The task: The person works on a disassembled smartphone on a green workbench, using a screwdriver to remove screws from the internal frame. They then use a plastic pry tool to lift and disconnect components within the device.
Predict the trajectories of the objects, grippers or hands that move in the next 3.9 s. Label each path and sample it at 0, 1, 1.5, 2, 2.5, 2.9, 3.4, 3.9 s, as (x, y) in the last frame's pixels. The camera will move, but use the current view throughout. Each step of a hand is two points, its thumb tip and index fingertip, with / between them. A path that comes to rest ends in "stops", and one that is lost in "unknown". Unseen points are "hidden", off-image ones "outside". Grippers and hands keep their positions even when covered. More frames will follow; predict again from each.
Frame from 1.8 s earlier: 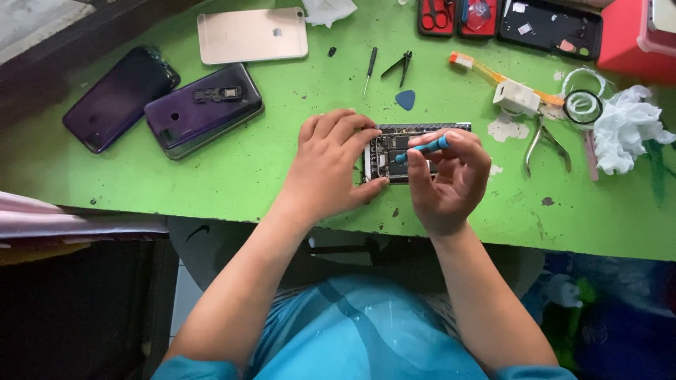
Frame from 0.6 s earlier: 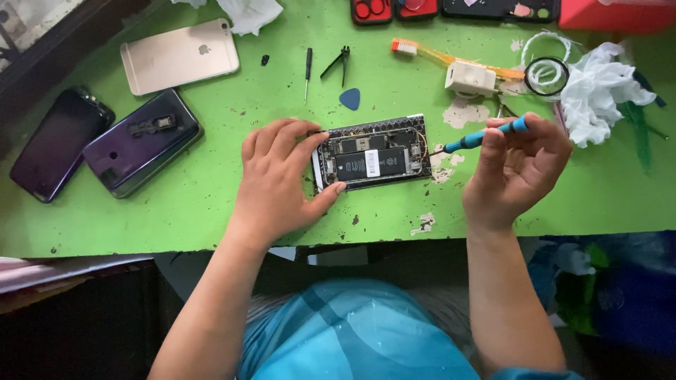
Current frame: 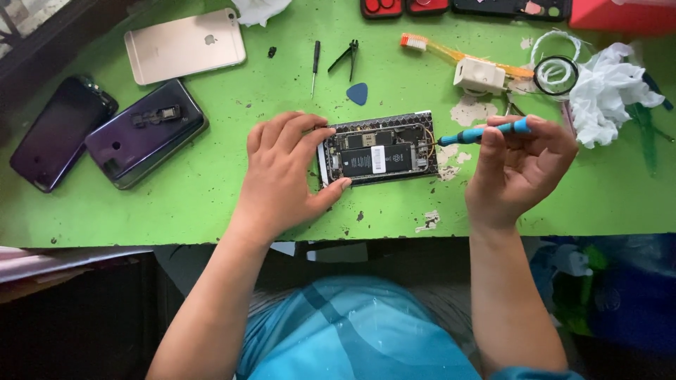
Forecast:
opened smartphone with exposed battery: (377, 153) (377, 153) (377, 153) (378, 153) (375, 155) (382, 141) (338, 133) (336, 139)
blue precision screwdriver: (477, 133) (487, 127) (468, 148) (460, 146) (452, 145) stops
left hand: (349, 182)/(329, 132) (346, 182)/(328, 132) (345, 184)/(325, 133) (344, 185)/(326, 135) (341, 184)/(334, 131) (388, 162)/(384, 119) (352, 141)/(337, 129) (352, 145)/(340, 131)
right hand: (494, 133)/(529, 128) (514, 113)/(541, 115) (468, 158)/(485, 164) (384, 182)/(424, 123) (379, 184)/(419, 131) (380, 194)/(411, 129) (585, 124)/(574, 132) (591, 111)/(635, 95)

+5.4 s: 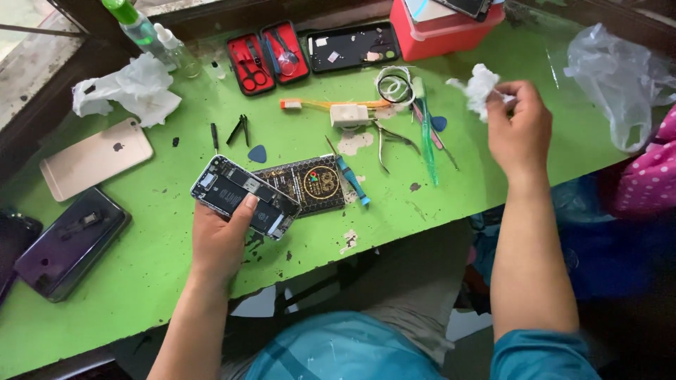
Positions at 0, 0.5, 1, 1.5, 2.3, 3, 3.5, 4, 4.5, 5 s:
opened smartphone with exposed battery: (245, 197) (247, 198) (244, 197) (244, 197) (245, 197) (242, 205) (242, 204) (254, 205) (257, 212) (250, 208)
crumpled white tissue: (481, 91) (494, 95) stops
green toothbrush: (427, 131) (435, 123) (467, 100) (452, 120) stops
blue plastic pry pick: hidden hidden hidden hidden (446, 125) (434, 129) (380, 199) (377, 204) (336, 213) (290, 203)
left hand: (247, 206)/(237, 190) (251, 208)/(242, 190) (251, 205)/(240, 191) (249, 208)/(239, 190) (248, 209)/(239, 189) (248, 204)/(239, 192) (247, 209)/(237, 197) (254, 205)/(248, 199) (244, 216)/(241, 202) (239, 213)/(233, 203)
right hand: (494, 96)/(497, 90) (420, 135)/(433, 125) (436, 122)/(443, 121) (433, 126)/(439, 125) (455, 126)/(453, 117) (434, 134)/(442, 133) (378, 201)/(384, 209) (370, 208)/(379, 212) (330, 222)/(336, 209) (292, 204)/(296, 194)

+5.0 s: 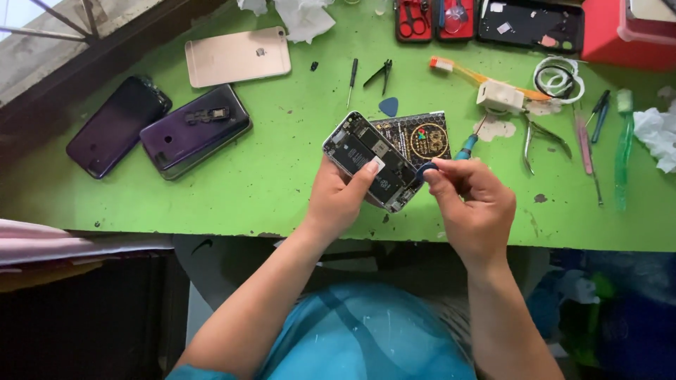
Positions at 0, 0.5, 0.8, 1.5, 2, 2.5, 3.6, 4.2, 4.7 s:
blue plastic pry pick: (426, 171) (410, 154) (401, 153) (401, 150) (398, 145) (399, 144) (402, 144) (414, 140) (391, 194)
left hand: (363, 162)/(358, 150) (363, 162)/(365, 151) (369, 163)/(375, 145) (379, 164)/(381, 145) (379, 165)/(378, 152) (384, 167)/(384, 153) (380, 165)/(380, 150) (370, 159)/(378, 145) (356, 161)/(358, 152)
right hand: (428, 172)/(436, 163) (419, 150)/(420, 148) (407, 150)/(411, 152) (409, 150)/(412, 155) (405, 145)/(406, 144) (405, 142)/(408, 143) (407, 142)/(411, 137) (423, 140)/(423, 141) (401, 201)/(402, 194)

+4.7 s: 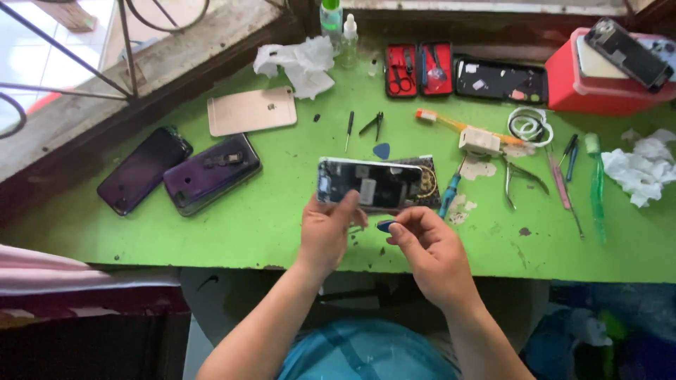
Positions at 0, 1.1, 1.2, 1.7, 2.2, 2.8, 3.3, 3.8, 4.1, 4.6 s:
opened smartphone with exposed battery: (369, 185) (364, 191) (362, 192) (361, 191) (361, 190) (370, 196) (374, 199) (374, 199) (364, 191) (351, 182)
blue plastic pry pick: (386, 225) (406, 192) (398, 191) (387, 194) (383, 192) (389, 159) (385, 162) (386, 162) (409, 154) (398, 206)
left hand: (354, 195)/(355, 187) (373, 204)/(365, 173) (371, 203)/(361, 171) (366, 199)/(351, 165) (369, 201)/(352, 169) (374, 207)/(366, 168) (379, 210)/(373, 169) (379, 211)/(371, 168) (372, 202)/(365, 163) (362, 201)/(336, 162)
right hand: (394, 230)/(395, 225) (413, 194)/(415, 187) (401, 193)/(402, 186) (392, 191)/(393, 188) (384, 189)/(385, 189) (395, 155)/(393, 154) (391, 155)/(388, 155) (392, 156)/(388, 155) (414, 150)/(409, 142) (407, 210)/(405, 198)

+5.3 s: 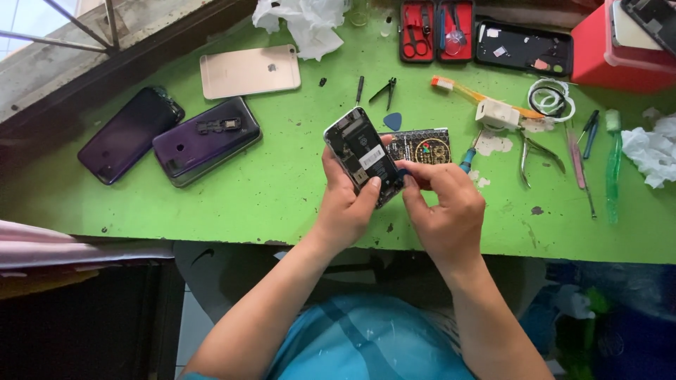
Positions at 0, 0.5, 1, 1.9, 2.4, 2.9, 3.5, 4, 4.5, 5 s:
opened smartphone with exposed battery: (364, 156) (356, 155) (368, 151) (403, 186) (370, 168) (373, 169) stops
blue plastic pry pick: (402, 175) (414, 171) (397, 192) (434, 153) (419, 182) (401, 172) (405, 170) (398, 169) (405, 166) (400, 170)
left hand: (375, 180)/(351, 135) (362, 169)/(346, 129) (368, 176)/(361, 136) (398, 199)/(398, 155) (371, 175)/(345, 148) (376, 178)/(353, 133) (375, 179)/(353, 133) (378, 181)/(352, 133) (380, 183)/(358, 133) (381, 185)/(357, 133)
right hand: (412, 175)/(404, 163) (419, 178)/(420, 165) (404, 196)/(405, 194) (444, 153)/(440, 150) (424, 185)/(433, 175) (404, 173)/(407, 170) (408, 171)/(411, 163) (404, 170)/(405, 167) (410, 166)/(412, 159) (402, 165)/(403, 156)

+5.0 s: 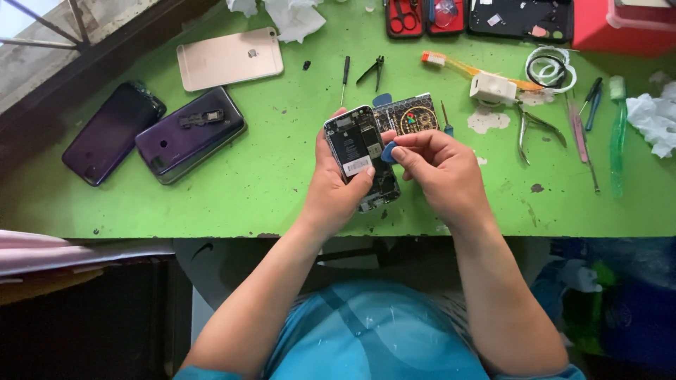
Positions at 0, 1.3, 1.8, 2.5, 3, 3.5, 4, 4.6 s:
opened smartphone with exposed battery: (362, 158) (364, 156) (365, 160) (377, 126) (366, 150) (361, 150) stops
blue precision screwdriver: (449, 130) (449, 130) (449, 130) (449, 130) (519, 130) (512, 97) (446, 110) (435, 115)
blue plastic pry pick: (390, 153) (393, 153) (441, 144) (492, 135) (492, 135) hidden hidden hidden
left hand: (371, 170)/(343, 117) (371, 168)/(342, 112) (373, 169)/(350, 115) (393, 137)/(390, 95) (382, 176)/(373, 135) (374, 171)/(359, 141) (371, 172)/(363, 149) (369, 170)/(364, 151)
right hand: (391, 148)/(391, 138) (396, 152)/(398, 149) (450, 145)/(452, 141) (456, 150)/(478, 155) (512, 156)/(535, 149) (522, 113)/(537, 96) (432, 133)/(481, 108) (424, 134)/(469, 113)

